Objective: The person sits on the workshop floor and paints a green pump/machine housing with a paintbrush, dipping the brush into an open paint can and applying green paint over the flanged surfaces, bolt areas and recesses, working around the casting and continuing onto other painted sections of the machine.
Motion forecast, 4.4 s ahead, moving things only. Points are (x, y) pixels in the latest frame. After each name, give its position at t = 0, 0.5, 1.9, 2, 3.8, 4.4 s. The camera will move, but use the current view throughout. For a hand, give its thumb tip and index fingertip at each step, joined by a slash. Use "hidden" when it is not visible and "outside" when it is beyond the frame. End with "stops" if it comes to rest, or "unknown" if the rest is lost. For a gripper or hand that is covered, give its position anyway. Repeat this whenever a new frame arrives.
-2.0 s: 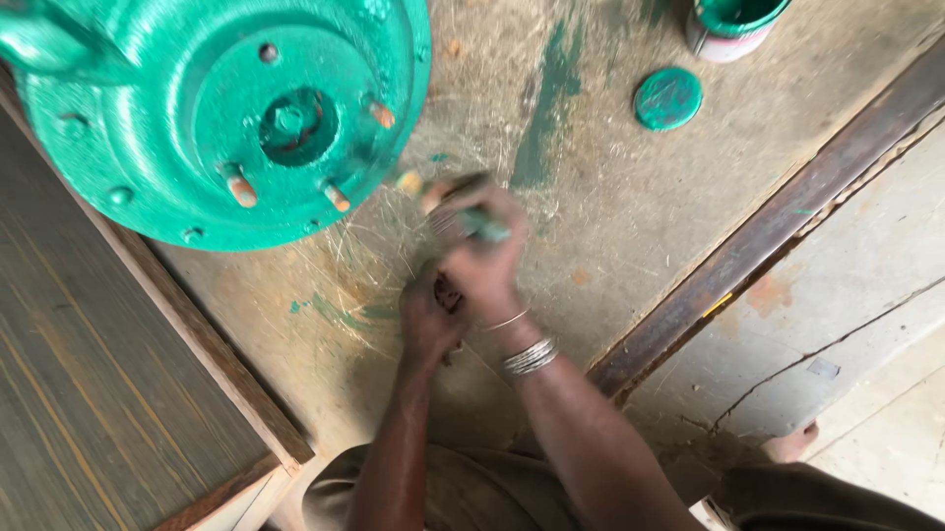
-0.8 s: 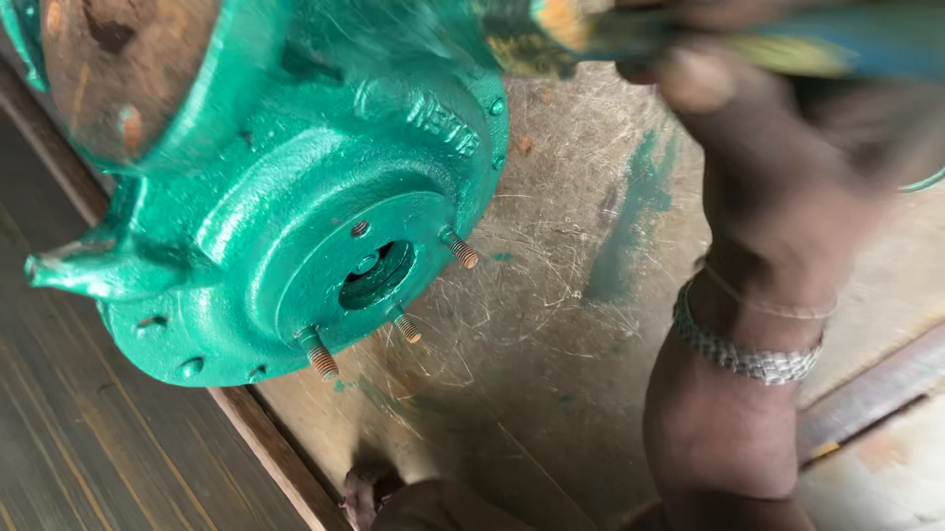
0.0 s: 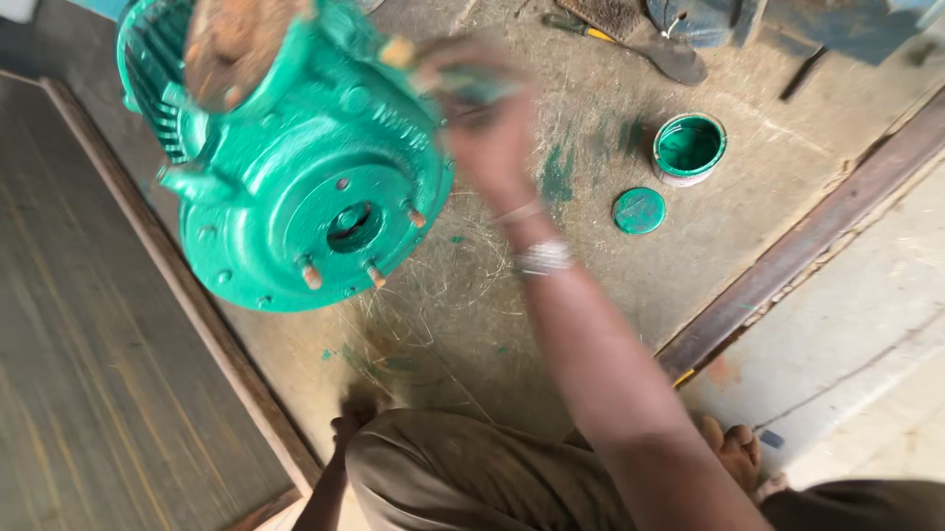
paintbrush with green bristles: (416, 63) outside outside outside hidden hidden
maroon cloth rag: (356, 413) (347, 427) (354, 401) (312, 381) (261, 285) (220, 294)
left hand: (366, 400)/(371, 408) (357, 409)/(365, 425) (367, 378)/(361, 383) (325, 355)/(310, 362) (253, 284)/(250, 271) (214, 300)/(191, 294)
right hand: (452, 72)/(457, 60) outside outside outside unknown

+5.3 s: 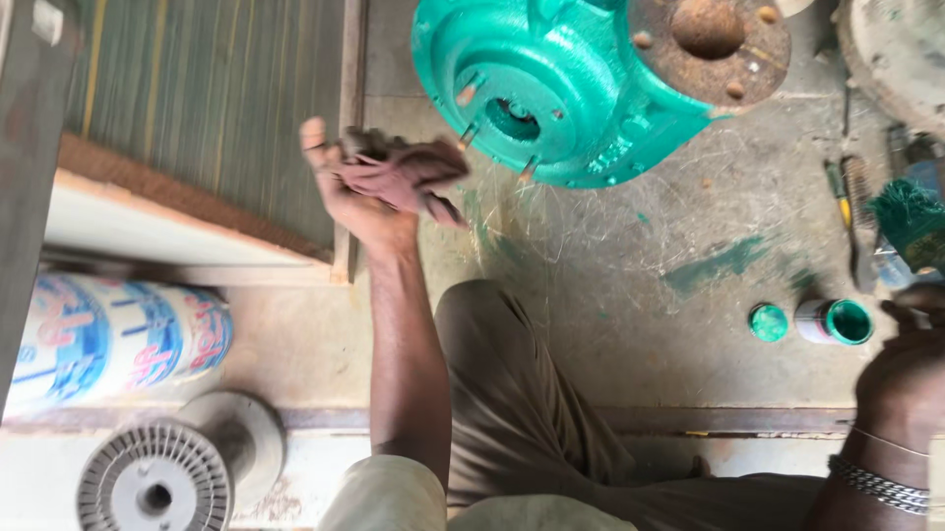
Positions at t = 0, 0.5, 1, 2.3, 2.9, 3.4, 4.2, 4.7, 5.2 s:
paintbrush with green bristles: (924, 239) outside (908, 334) (879, 300) (861, 285) (899, 303) (891, 295) (868, 288) (881, 297)
maroon cloth rag: (402, 176) (576, 324) (563, 320) (558, 319) stops
left hand: (326, 156)/(319, 127) (604, 287)/(597, 267) (599, 297)/(594, 282) (595, 298)/(590, 283) stops
right hand: outside/(913, 310) outside (926, 311)/(919, 329) (901, 288)/(879, 299) (872, 267)/(862, 278) outside/(921, 309) outside/(905, 298) (910, 279)/(876, 287) outside/(896, 301)

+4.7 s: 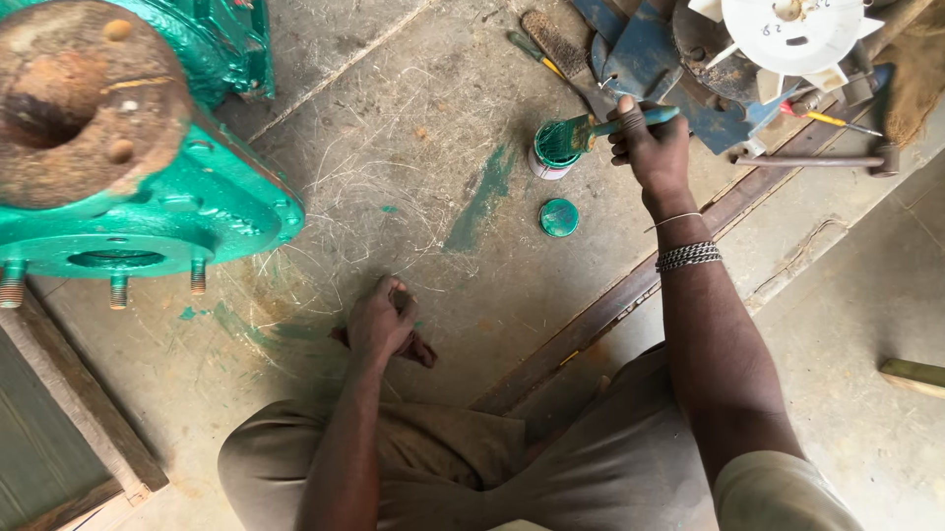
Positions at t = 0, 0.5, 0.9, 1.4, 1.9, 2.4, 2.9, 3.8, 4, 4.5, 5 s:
paintbrush with green bristles: (602, 128) (620, 127) (629, 131) (619, 142) (622, 147) (606, 148) (610, 140) (420, 150) (371, 142) (194, 114) (198, 79)
maroon cloth rag: (399, 344) (398, 346) (400, 344) (403, 344) (404, 339) (401, 338) (404, 340) (394, 322) (389, 323) (380, 337) (382, 322)
left hand: (412, 298)/(399, 288) (413, 298)/(400, 289) (414, 299)/(402, 288) (416, 296)/(404, 288) (419, 293)/(407, 283) (417, 285)/(406, 276) (416, 288)/(407, 280) (394, 267)/(386, 262) (397, 274)/(389, 265) (419, 299)/(396, 286) (407, 273)/(397, 269)
right hand: (620, 99)/(612, 120) (661, 90)/(636, 119) (698, 99)/(654, 128) (700, 122)/(647, 149) (702, 131)/(656, 151) (653, 134)/(627, 154) (650, 161)/(622, 163) (460, 160)/(442, 143) (415, 154)/(405, 144) (212, 126)/(203, 99) (196, 86)/(203, 77)

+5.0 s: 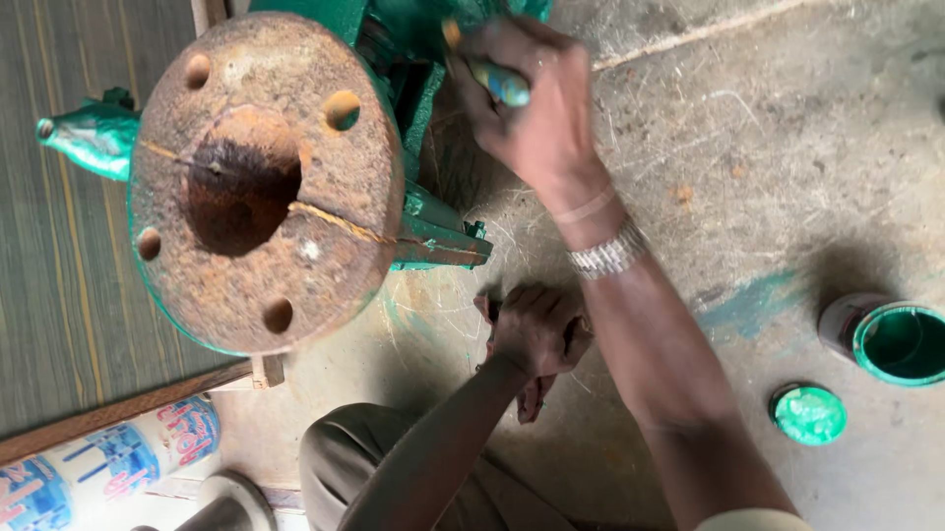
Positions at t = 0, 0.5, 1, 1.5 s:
paintbrush with green bristles: (461, 50) (422, 65) (421, 65) (401, 85)
right hand: (455, 58)/(468, 52) (421, 79)/(418, 61) (425, 86)/(415, 62) (428, 100)/(407, 86)

